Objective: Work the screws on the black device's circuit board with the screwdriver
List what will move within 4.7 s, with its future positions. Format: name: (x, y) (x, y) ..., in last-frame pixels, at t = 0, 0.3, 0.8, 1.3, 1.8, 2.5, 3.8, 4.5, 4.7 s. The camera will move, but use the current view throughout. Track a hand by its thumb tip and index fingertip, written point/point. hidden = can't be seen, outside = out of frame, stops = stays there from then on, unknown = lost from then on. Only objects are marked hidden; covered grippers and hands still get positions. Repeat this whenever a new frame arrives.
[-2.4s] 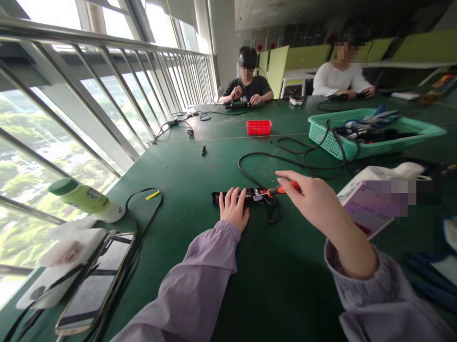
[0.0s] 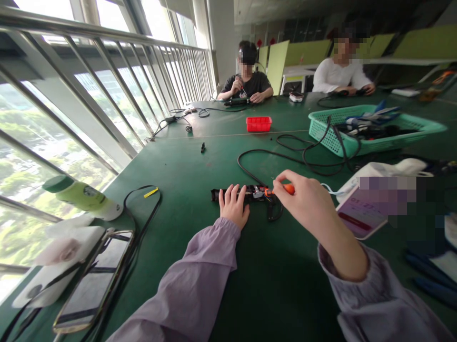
orange and black screwdriver: (278, 191) (278, 189) (276, 182) (278, 189) (279, 187) (278, 188) (274, 180) (282, 196) (283, 190)
right hand: (277, 185)/(278, 180) (274, 185)/(276, 181) (275, 186)/(276, 177) (271, 183)/(274, 176) (275, 179)/(275, 180) (269, 182)/(272, 180) (268, 185)/(273, 168) (275, 191)/(282, 178) (276, 186)/(283, 178)

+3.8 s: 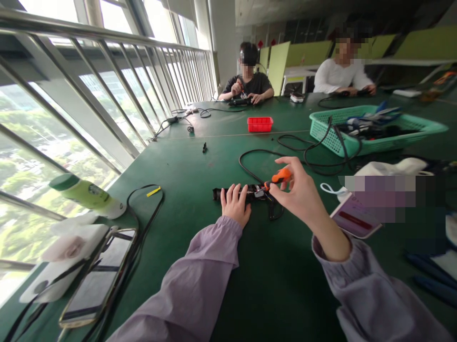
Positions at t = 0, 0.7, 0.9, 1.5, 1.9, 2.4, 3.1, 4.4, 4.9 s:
orange and black screwdriver: (276, 179) (283, 194) (284, 188) (284, 192) (280, 189) (283, 190) (280, 184) (293, 229) (292, 221)
right hand: (270, 183)/(275, 166) (277, 189)/(284, 176) (278, 184)/(285, 176) (276, 188)/(281, 183) (278, 186)/(280, 177) (277, 181)/(280, 182) (272, 184)/(278, 170) (287, 228)/(292, 218) (286, 229)/(299, 213)

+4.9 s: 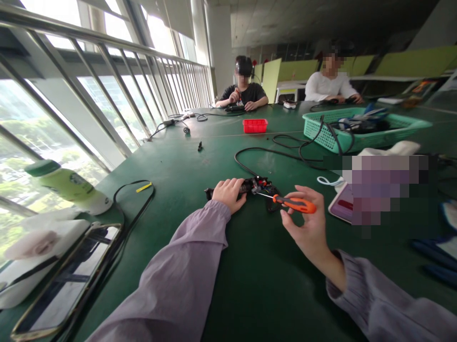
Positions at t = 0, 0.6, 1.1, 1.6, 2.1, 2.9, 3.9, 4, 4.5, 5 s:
orange and black screwdriver: (288, 202) (288, 212) (290, 202) (286, 212) (296, 208) (296, 206) (294, 205) (295, 199) (294, 206) (294, 205)
right hand: (282, 212)/(296, 192) (280, 212)/(286, 197) (284, 211)/(298, 191) (280, 214)/(291, 197) (292, 206)/(297, 209) (293, 203)/(298, 207) (290, 203)/(298, 196) (291, 204)/(304, 192) (291, 203)/(303, 190) (289, 203)/(296, 194)

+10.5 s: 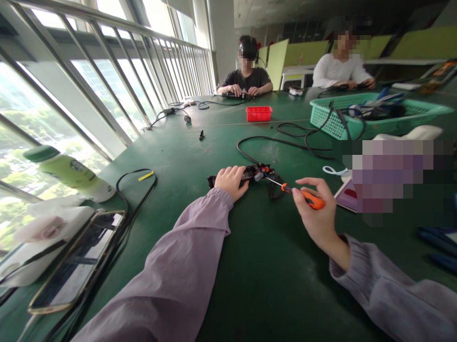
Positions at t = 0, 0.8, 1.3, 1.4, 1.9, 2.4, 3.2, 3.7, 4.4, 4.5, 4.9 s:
orange and black screwdriver: (297, 193) (298, 190) (299, 191) (298, 193) (298, 190) (298, 192) (298, 187) (298, 193) (300, 190) (298, 194) (267, 217)
right hand: (293, 192)/(300, 185) (295, 191)/(303, 184) (294, 192)/(306, 180) (294, 191)/(299, 185) (293, 192)/(302, 183) (295, 191)/(307, 179) (293, 193)/(306, 179) (295, 191)/(302, 182) (295, 192)/(307, 178) (295, 192)/(300, 182) (265, 228)/(257, 220)

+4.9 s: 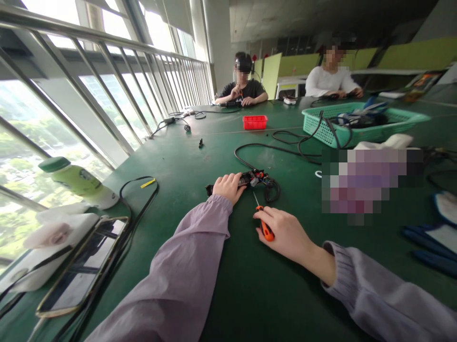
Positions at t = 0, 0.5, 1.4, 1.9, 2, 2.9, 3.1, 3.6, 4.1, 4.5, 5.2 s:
orange and black screwdriver: (263, 219) (253, 243) (258, 232) (269, 203) (269, 203) (276, 199) (276, 199) (274, 200) stops
black corded device with exposed circuit board: (239, 182) (195, 191) (139, 191) (183, 190) (199, 190) (235, 184) (235, 184) (235, 184) (235, 184) (235, 184) (236, 189)
left hand: (245, 186)/(240, 175) (203, 194)/(196, 185) (149, 193)/(140, 184) (189, 193)/(185, 180) (204, 193)/(202, 180) (186, 188)/(181, 179) (185, 196)/(182, 187) (234, 228)/(229, 209) (248, 216)/(251, 198) (239, 211)/(244, 205) (240, 202)/(245, 198)
right hand: (262, 229)/(254, 222) (255, 255)/(245, 247) (258, 242)/(249, 231) (258, 223)/(265, 198) (258, 224)/(265, 198) (267, 215)/(269, 196) (267, 216)/(269, 196) (265, 216)/(269, 197) (262, 217)/(265, 199) (265, 220)/(266, 199) (266, 221)/(266, 201)

